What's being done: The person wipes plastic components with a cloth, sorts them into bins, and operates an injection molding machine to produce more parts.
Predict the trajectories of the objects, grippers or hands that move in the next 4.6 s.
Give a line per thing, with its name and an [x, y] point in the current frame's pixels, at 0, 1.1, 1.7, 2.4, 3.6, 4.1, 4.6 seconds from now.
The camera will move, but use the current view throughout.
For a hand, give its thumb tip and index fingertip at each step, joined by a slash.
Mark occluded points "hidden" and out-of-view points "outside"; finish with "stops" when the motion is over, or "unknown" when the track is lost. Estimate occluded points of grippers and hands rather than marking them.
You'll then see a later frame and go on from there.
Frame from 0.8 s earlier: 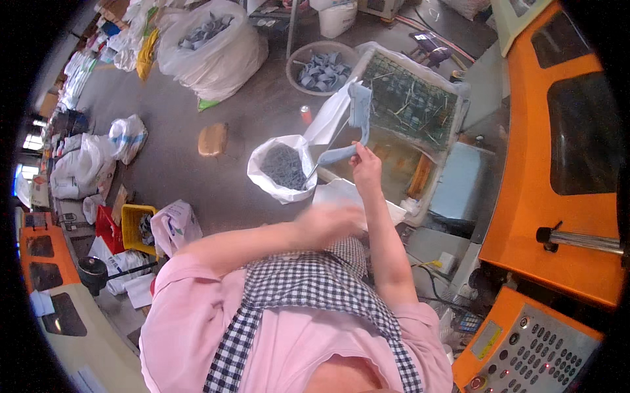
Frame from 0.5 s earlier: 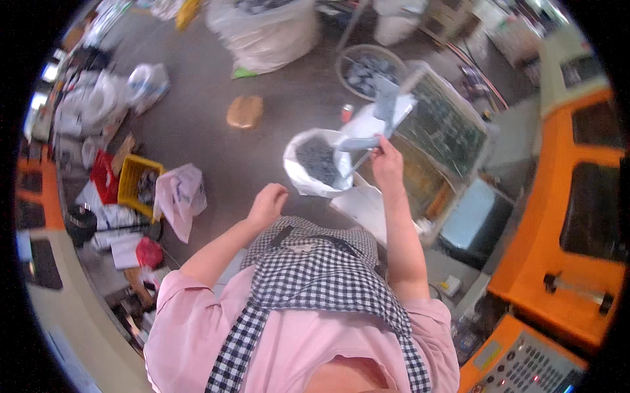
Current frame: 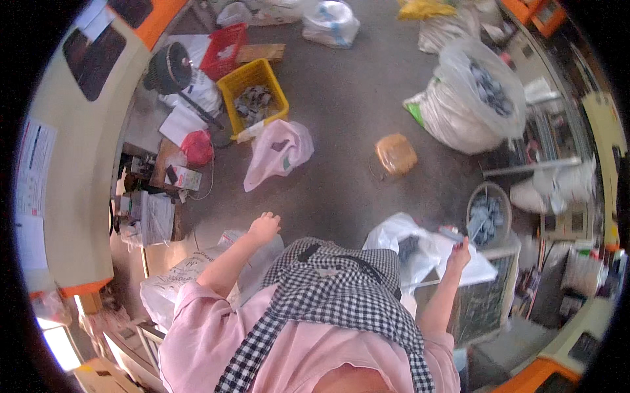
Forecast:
blue-gray molded plastic part: [459, 234] [316, 43] [187, 44] hidden hidden hidden hidden
left hand: [278, 231]/[276, 223] [269, 139]/[268, 145] [298, 119]/[302, 122] [319, 88]/[322, 92] [410, 90]/[408, 90] [445, 106]/[442, 105] [490, 164]/[489, 164]
right hand: [466, 237]/[462, 239] [320, 44]/[322, 49] [191, 46]/[194, 47] [219, 60]/[225, 67] [321, 184]/[314, 174] [411, 226]/[409, 227] [392, 167]/[388, 173]

